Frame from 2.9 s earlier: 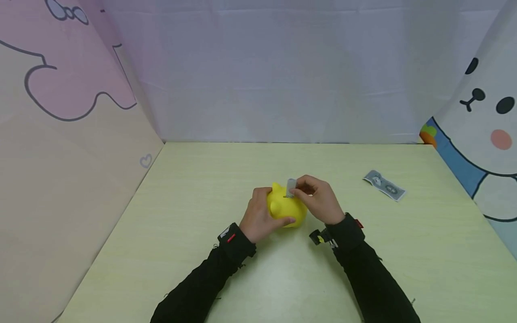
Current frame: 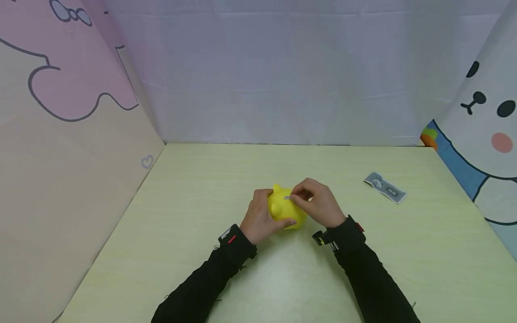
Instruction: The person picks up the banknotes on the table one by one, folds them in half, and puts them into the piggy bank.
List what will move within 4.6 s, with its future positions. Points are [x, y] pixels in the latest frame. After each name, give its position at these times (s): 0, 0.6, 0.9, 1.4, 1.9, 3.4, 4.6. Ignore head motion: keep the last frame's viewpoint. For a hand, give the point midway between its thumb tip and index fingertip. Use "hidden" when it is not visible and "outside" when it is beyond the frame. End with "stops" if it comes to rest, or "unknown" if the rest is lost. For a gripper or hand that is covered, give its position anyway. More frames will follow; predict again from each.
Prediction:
right hand: [290, 198] [290, 198] [290, 198] [288, 200] [288, 201] [352, 167] [396, 181]

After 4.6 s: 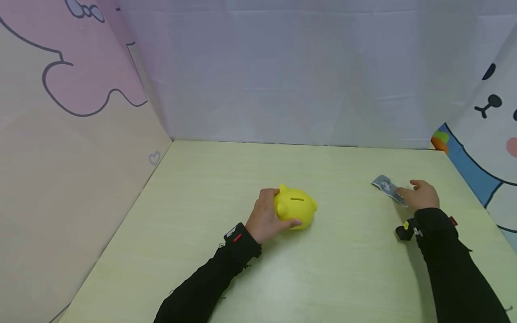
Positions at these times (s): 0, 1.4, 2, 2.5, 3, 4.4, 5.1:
gray paper banknote: [392, 190] [391, 189] [386, 190] [379, 187] [366, 180] [312, 178] [310, 184]
left hand: [288, 207] [289, 207] [289, 207] [289, 207] [289, 207] [287, 204] [287, 179]
right hand: [405, 184] [403, 195] [402, 191] [393, 189] [378, 181] [323, 178] [319, 183]

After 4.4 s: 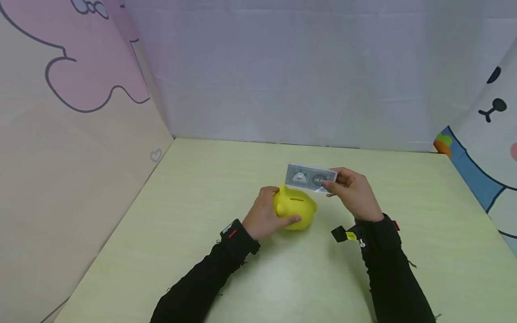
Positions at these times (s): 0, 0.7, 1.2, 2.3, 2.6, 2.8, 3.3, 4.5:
gray paper banknote: [311, 179] [308, 184] [303, 186] [300, 184] [302, 183] [302, 183] [303, 185] [301, 191]
left hand: [287, 204] [287, 179] [282, 182] [278, 180] [279, 177] [279, 178] [285, 182] [298, 192]
right hand: [323, 179] [320, 183] [316, 185] [318, 184] [320, 183] [320, 184] [317, 185] [307, 189]

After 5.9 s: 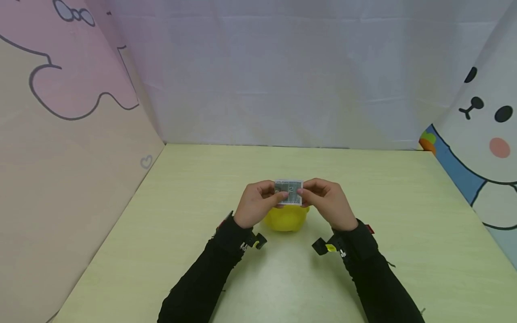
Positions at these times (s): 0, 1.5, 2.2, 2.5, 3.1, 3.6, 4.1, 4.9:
left hand: [287, 194] [279, 183] [287, 186] [289, 189] [292, 193] stops

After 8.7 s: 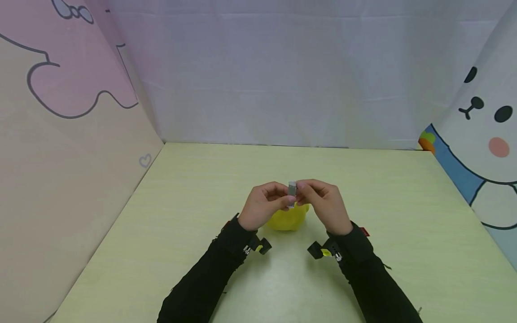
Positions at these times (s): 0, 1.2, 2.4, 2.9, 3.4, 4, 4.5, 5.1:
left hand: [293, 197] [294, 201] [293, 198] [286, 186] [284, 191] [283, 198] stops

